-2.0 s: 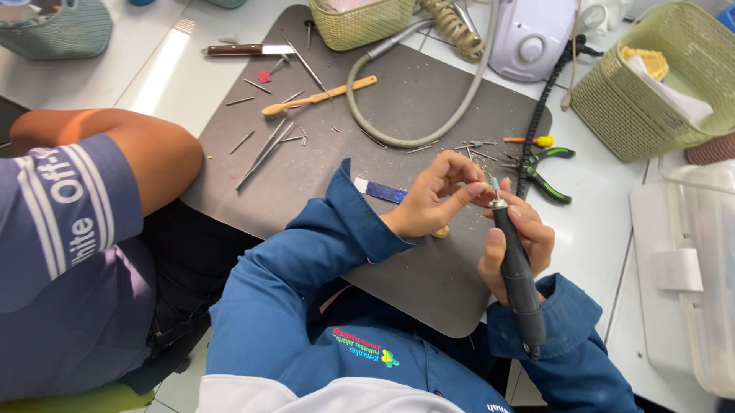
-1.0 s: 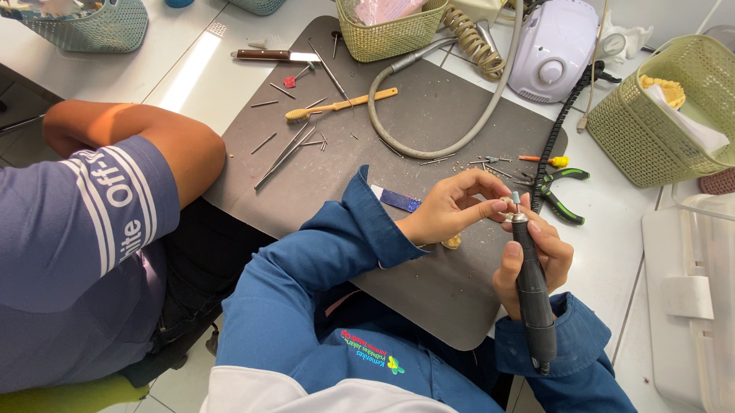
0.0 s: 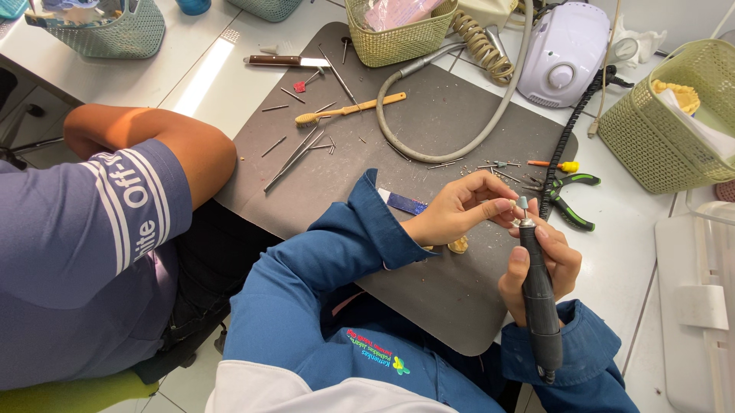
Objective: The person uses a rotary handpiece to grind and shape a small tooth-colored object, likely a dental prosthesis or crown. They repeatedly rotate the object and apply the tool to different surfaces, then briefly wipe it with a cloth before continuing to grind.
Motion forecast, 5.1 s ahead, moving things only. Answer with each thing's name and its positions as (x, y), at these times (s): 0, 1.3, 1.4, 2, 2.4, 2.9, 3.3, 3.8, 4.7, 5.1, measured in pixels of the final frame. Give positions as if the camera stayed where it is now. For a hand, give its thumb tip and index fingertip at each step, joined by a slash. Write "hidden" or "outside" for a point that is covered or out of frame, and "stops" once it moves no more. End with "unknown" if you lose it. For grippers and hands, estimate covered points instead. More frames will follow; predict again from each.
black rotary handpiece: (539, 299) (553, 226) (549, 223) (568, 199) (573, 204) (586, 203) (584, 198) (601, 204) (615, 196) (618, 191)
small tooth-colored crown: (517, 210) (529, 159) (526, 159) (541, 142) (543, 147) (556, 145) (554, 140) (570, 145) (580, 138) (580, 130)
left hand: (502, 206)/(513, 198) (514, 157)/(524, 153) (511, 157)/(519, 155) (533, 141)/(541, 139) (536, 145)/(543, 144) (548, 142)/(555, 141) (546, 140)/(552, 138) (562, 143)/(566, 142) (573, 137)/(579, 135) (574, 128)/(590, 124)
right hand: (520, 246)/(544, 236) (537, 186)/(555, 175) (533, 186)/(551, 175) (548, 169)/(566, 155) (553, 174)/(571, 161) (568, 170)/(585, 159) (564, 165)/(582, 155) (580, 171)/(599, 160) (594, 164)/(614, 152) (598, 161)/(618, 149)

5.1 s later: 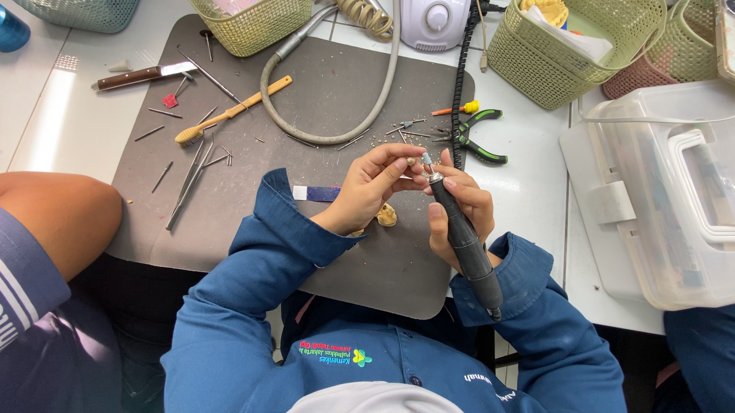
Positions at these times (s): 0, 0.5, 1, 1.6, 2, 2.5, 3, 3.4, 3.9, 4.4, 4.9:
black rotary handpiece: (464, 242) (465, 233) (464, 225) (454, 222) (455, 216) (460, 234) (473, 271) (477, 287) (477, 290) (479, 292) (469, 296)
small tooth-colored crown: (411, 162) (411, 151) (415, 147) (410, 146) (411, 143) (414, 161) (424, 193) (429, 205) (428, 207) (429, 208) (424, 212)
left hand: (403, 162)/(421, 150) (403, 152)/(416, 144) (406, 147)/(417, 141) (400, 146)/(412, 141) (403, 144)/(416, 140) (408, 162)/(420, 158) (418, 195)/(427, 190) (424, 206)/(433, 199) (423, 210)/(431, 203) (424, 211)/(432, 204) (418, 215)/(428, 207)
right hand: (435, 204)/(450, 188) (435, 195)/(451, 179) (434, 187)/(452, 171) (424, 185)/(440, 168) (423, 182)/(438, 165) (432, 199)/(443, 184) (439, 235)/(453, 222) (444, 249)/(459, 237) (443, 253)/(458, 239) (446, 255)/(461, 242) (439, 258)/(454, 248)

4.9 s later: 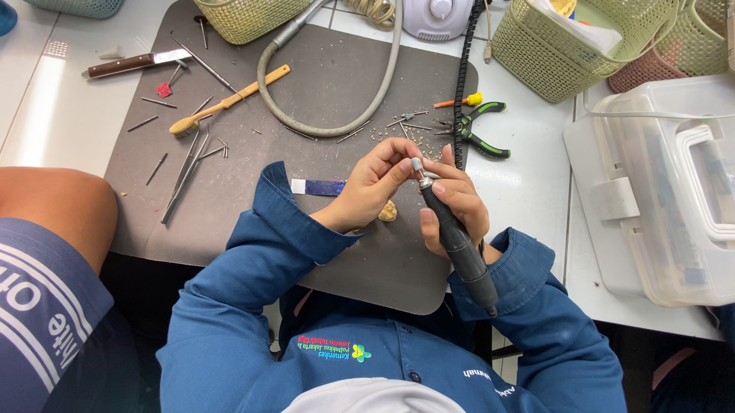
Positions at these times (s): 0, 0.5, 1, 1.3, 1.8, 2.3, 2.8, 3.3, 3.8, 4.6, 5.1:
black rotary handpiece: (457, 241) (442, 237) (441, 239) (446, 236) (449, 235) (449, 233) (444, 235) (446, 231) stops
small tooth-colored crown: (413, 162) (402, 158) (401, 156) (405, 157) (407, 157) (406, 155) (404, 154) (404, 152) (406, 149) (407, 146) (404, 152)
left hand: (407, 164)/(417, 157) (395, 157)/(405, 152) (394, 158)/(404, 152) (398, 159)/(406, 154) (398, 159)/(408, 153) (397, 156)/(408, 152) (397, 156)/(406, 151) (398, 154)/(407, 148) (397, 151)/(406, 144) (397, 149)/(407, 138) (395, 155)/(406, 146)
right hand: (427, 205)/(442, 191) (412, 200)/(427, 186) (412, 200)/(426, 186) (412, 200)/(428, 185) (415, 200)/(432, 185) (419, 198)/(435, 182) (413, 198)/(429, 182) (413, 197)/(429, 180) (417, 189)/(433, 174) (421, 190)/(437, 173) (417, 196)/(432, 179)

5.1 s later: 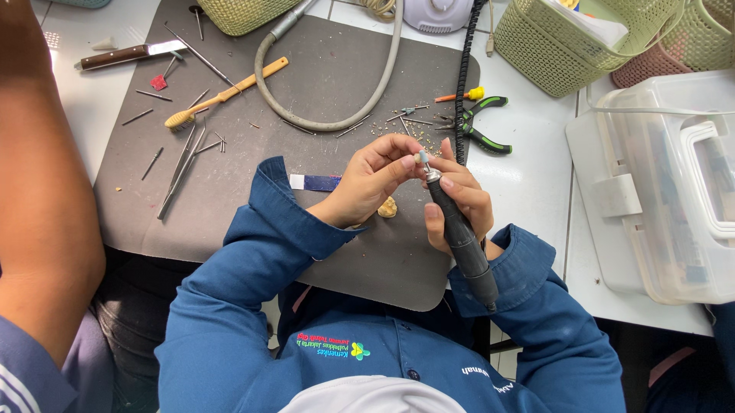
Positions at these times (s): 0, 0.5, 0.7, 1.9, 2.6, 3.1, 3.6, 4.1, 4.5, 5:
black rotary handpiece: (462, 236) (461, 236) (463, 235) (461, 226) (459, 222) (461, 220) (458, 217) (457, 214) (450, 212) (453, 209)
small tooth-colored crown: (417, 157) (417, 157) (419, 156) (421, 145) (419, 141) (418, 139) (417, 138) (414, 135) (411, 131) (412, 127)
left hand: (408, 160)/(419, 151) (408, 158)/(418, 150) (408, 156)/(416, 151) (412, 147)/(420, 142) (411, 142)/(420, 139) (409, 141)/(418, 137) (407, 139)/(416, 133) (403, 137)/(411, 132) (401, 134)/(409, 128) (403, 130)/(411, 124)
right hand: (431, 203)/(447, 187) (431, 202)/(449, 186) (434, 201)/(453, 184) (428, 189)/(448, 175) (426, 185)/(446, 170) (428, 186)/(447, 170) (425, 182)/(444, 167) (424, 180)/(443, 161) stops

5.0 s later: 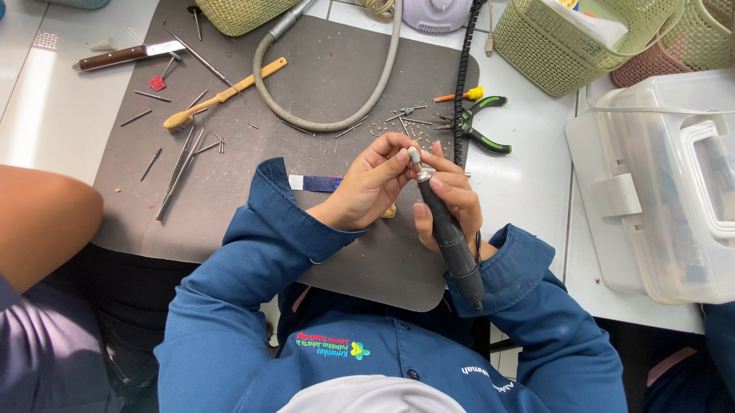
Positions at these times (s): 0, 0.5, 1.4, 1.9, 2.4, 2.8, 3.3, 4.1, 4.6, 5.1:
black rotary handpiece: (451, 235) (454, 229) (466, 221) (468, 224) (466, 227) (464, 228) (490, 194) stops
small tooth-colored crown: (411, 150) (413, 151) (416, 149) (419, 150) (419, 150) (414, 140) (408, 165) (400, 200) (398, 198) hidden
yellow dental arch model: (389, 211) (389, 211) (389, 211) (389, 211) (389, 211) (389, 211) (389, 211) (395, 205) (390, 201) (387, 192)
left hand: (402, 154)/(410, 147) (402, 153)/(412, 150) (407, 152)/(416, 145) (414, 157)/(415, 143) (414, 156)/(414, 142) (407, 147)/(415, 134) (396, 189)/(403, 180) (395, 201)/(401, 196) (391, 204)/(398, 193) (386, 190)/(386, 177)
right hand: (419, 200)/(437, 185) (422, 194)/(442, 176) (438, 184)/(456, 167) (440, 194)/(460, 173) (438, 198)/(458, 178) (439, 197)/(457, 176) (467, 153)/(473, 136) (467, 154)/(473, 138) (461, 155)/(468, 138) (459, 153)/(465, 137)

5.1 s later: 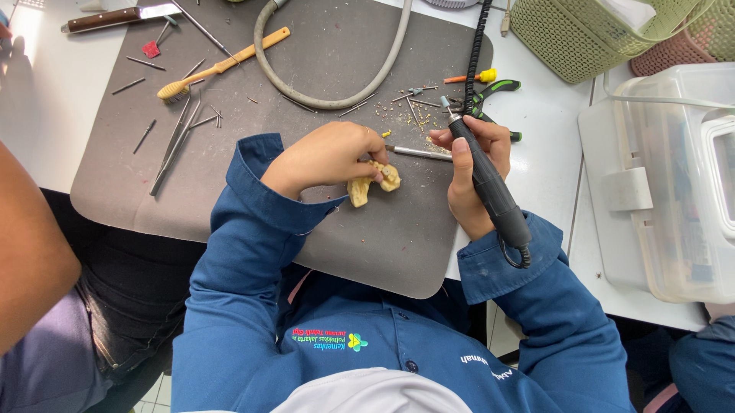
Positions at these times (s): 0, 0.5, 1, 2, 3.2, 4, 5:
black rotary handpiece: (490, 185) (492, 185) (489, 183) (456, 178) (457, 180) (467, 166) (416, 178)
yellow dental arch model: (373, 181) (378, 158) (394, 129) (390, 89) (395, 98) (359, 126) (367, 136)
silver-handled metal carving tool: (418, 153) (418, 153) (418, 153) (418, 153) (418, 153) (418, 153) (432, 88)
left hand: (380, 178)/(380, 164) (383, 158)/(382, 137) (393, 145)/(401, 113) (399, 128)/(395, 123) (398, 132)/(386, 128) (365, 117)/(355, 105) (366, 122)/(367, 111)
right hand: (460, 140)/(468, 123) (461, 140)/(468, 123) (457, 138)/(467, 117) (419, 141)/(434, 119) (421, 141)/(434, 120) (419, 141)/(416, 125) (428, 155)/(401, 130)

